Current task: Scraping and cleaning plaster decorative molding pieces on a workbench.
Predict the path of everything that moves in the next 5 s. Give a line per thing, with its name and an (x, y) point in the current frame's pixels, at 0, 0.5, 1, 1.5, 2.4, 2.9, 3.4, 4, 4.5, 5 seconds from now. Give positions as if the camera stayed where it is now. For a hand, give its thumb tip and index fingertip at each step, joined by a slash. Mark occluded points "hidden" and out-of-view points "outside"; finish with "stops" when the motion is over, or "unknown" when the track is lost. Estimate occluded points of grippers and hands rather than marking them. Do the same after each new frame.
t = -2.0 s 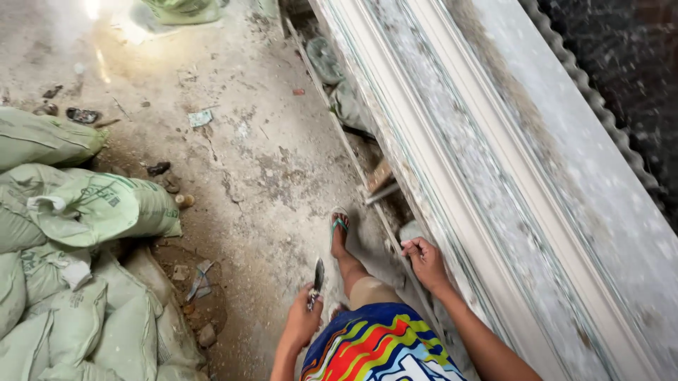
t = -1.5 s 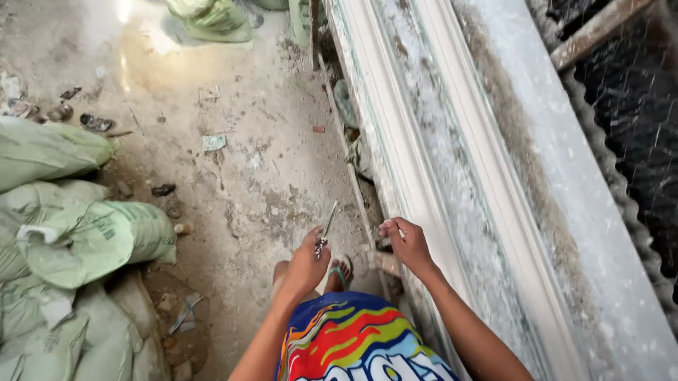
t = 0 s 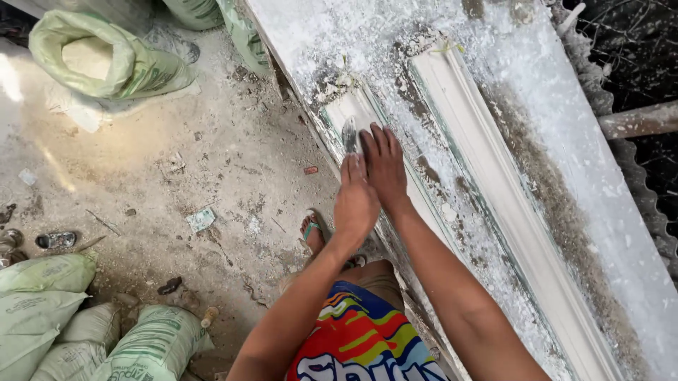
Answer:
metal putty knife with patterned handle: (352, 150) (348, 141) (350, 148) (339, 134) (339, 136) (326, 121) (301, 124) (295, 164) (341, 126) (333, 113)
left hand: (366, 184)/(349, 153) (368, 173)/(349, 146) (364, 176)/(348, 153) (357, 162)/(342, 143) (356, 167)/(340, 143) (347, 154)/(330, 133) (308, 145)/(284, 123) (298, 188)/(280, 162) (322, 133)/(335, 118) (308, 113)/(325, 109)
right hand: (360, 156)/(366, 132) (361, 158)/(362, 132) (354, 154)/(358, 130) (350, 155)/(356, 133) (350, 152)/(355, 131) (347, 151)/(354, 131) (349, 147)/(356, 124) (353, 147)/(360, 126) (361, 156)/(372, 137) (355, 150)/(381, 139)

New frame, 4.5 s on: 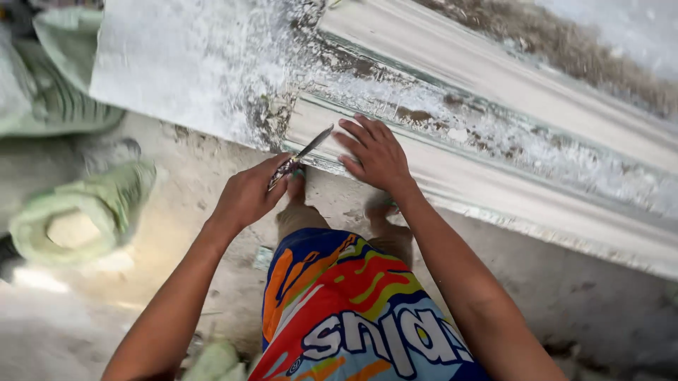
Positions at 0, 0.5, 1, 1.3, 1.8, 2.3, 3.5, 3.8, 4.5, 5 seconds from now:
metal putty knife with patterned handle: (299, 157) (281, 151) (271, 152) (267, 152) (284, 154) (278, 156) (296, 163) (297, 166) (308, 167) (317, 171)
left hand: (287, 179)/(287, 153) (259, 173)/(271, 152) (244, 174)/(260, 164) (241, 173)/(256, 164) (257, 174)/(270, 166) (258, 176)/(272, 167) (269, 184)/(282, 173) (270, 185)/(285, 175) (283, 187)/(296, 178) (292, 189)/(305, 179)
right hand: (341, 157)/(337, 132) (331, 155)/(347, 124) (330, 157)/(346, 126) (328, 158)/(344, 125) (331, 159)/(345, 126) (334, 163)/(349, 130) (332, 165)/(344, 140) (335, 167)/(346, 141) (355, 172)/(384, 151) (356, 174)/(384, 154)

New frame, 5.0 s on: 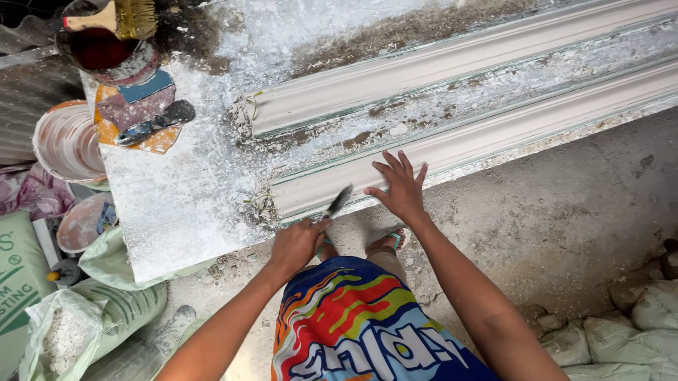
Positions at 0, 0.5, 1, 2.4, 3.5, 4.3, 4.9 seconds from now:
metal putty knife with patterned handle: (332, 208) (334, 208) (353, 203) (372, 198) (377, 197) (386, 192) (384, 187)
left hand: (321, 233)/(327, 220) (328, 233)/(334, 221) (342, 229)/(347, 216) (361, 223)/(365, 211) (373, 220)/(378, 209) (378, 215)/(383, 204) (377, 213)/(381, 203)
right hand: (364, 193)/(375, 165) (368, 193)/(377, 166) (384, 188)/(393, 161) (392, 184)/(424, 153) (399, 184)/(418, 160) (404, 186)/(431, 165) (443, 172)/(459, 157)

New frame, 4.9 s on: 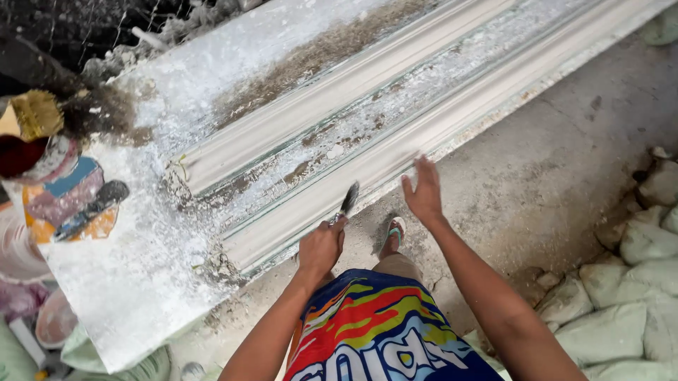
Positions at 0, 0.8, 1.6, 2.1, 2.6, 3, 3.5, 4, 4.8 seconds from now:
metal putty knife with patterned handle: (345, 206) (344, 182) (355, 190) (367, 185) (383, 176) (381, 175) (401, 163) (411, 159) (408, 160)
left hand: (344, 235)/(346, 223) (343, 207)/(346, 196) (350, 217)/(352, 207) (366, 212)/(366, 197) (381, 203)/(385, 189) (380, 201)/(383, 189) (395, 188)/(402, 176) (409, 185)/(413, 173) (406, 184)/(410, 174)
right hand: (403, 177)/(417, 159) (426, 143)/(444, 118) (433, 136)/(466, 111) (435, 135)/(468, 110) (437, 137)/(471, 110) (436, 136)/(470, 110) (436, 136)/(470, 109) (437, 137)/(470, 112) (460, 135)/(460, 114)

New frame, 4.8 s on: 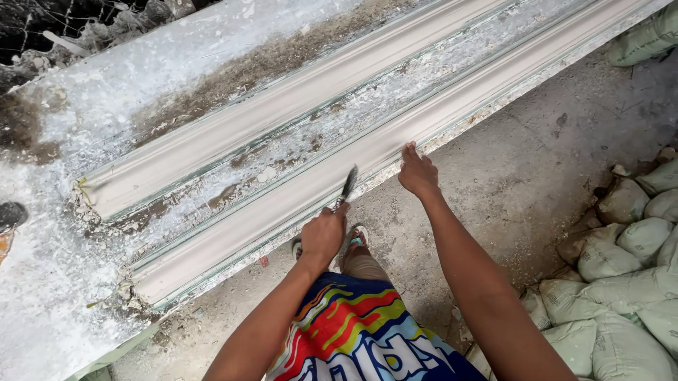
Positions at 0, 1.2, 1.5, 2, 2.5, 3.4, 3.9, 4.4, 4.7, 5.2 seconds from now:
metal putty knife with patterned handle: (345, 192) (380, 156) (358, 161) (396, 145) (408, 141) (444, 126) (439, 128) (442, 124) (438, 127) (451, 118)
left hand: (341, 216)/(348, 205) (375, 181)/(380, 169) (353, 186)/(354, 175) (395, 170)/(397, 159) (405, 167)/(408, 154) (439, 155)/(447, 140) (437, 153)/(443, 139) (436, 151)/(442, 139) (442, 162)/(443, 142) (447, 142)/(452, 133)
right hand: (403, 165)/(406, 143) (400, 164)/(400, 140) (455, 131)/(463, 106) (465, 115)/(489, 91) (466, 118)/(490, 95) (470, 118)/(498, 92) (470, 118)/(498, 92) (468, 116)/(494, 92) stops

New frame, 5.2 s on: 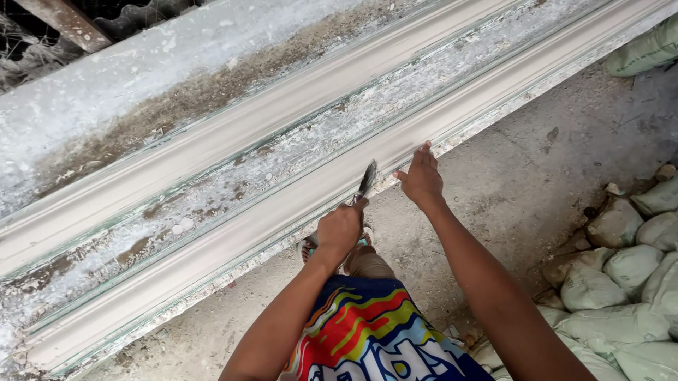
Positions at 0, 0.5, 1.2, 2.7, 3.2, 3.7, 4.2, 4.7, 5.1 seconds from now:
metal putty knife with patterned handle: (362, 187) (372, 183) (393, 171) (419, 160) (453, 147) (456, 146) (480, 136) (488, 131) (493, 122)
left hand: (356, 213)/(365, 201) (366, 208)/(374, 197) (394, 194)/(395, 181) (417, 185)/(423, 172) (445, 172)/(452, 160) (447, 175)/(445, 173) (475, 159)/(480, 150) (488, 151)/(488, 145) (488, 141)/(489, 135)
right hand: (394, 173)/(419, 148) (399, 173)/(423, 147) (487, 136)/(484, 124) (479, 129)/(511, 104) (482, 130)/(515, 106) (480, 133)/(512, 111) (478, 134)/(510, 111) (481, 132)/(512, 108) (510, 122)/(528, 97)

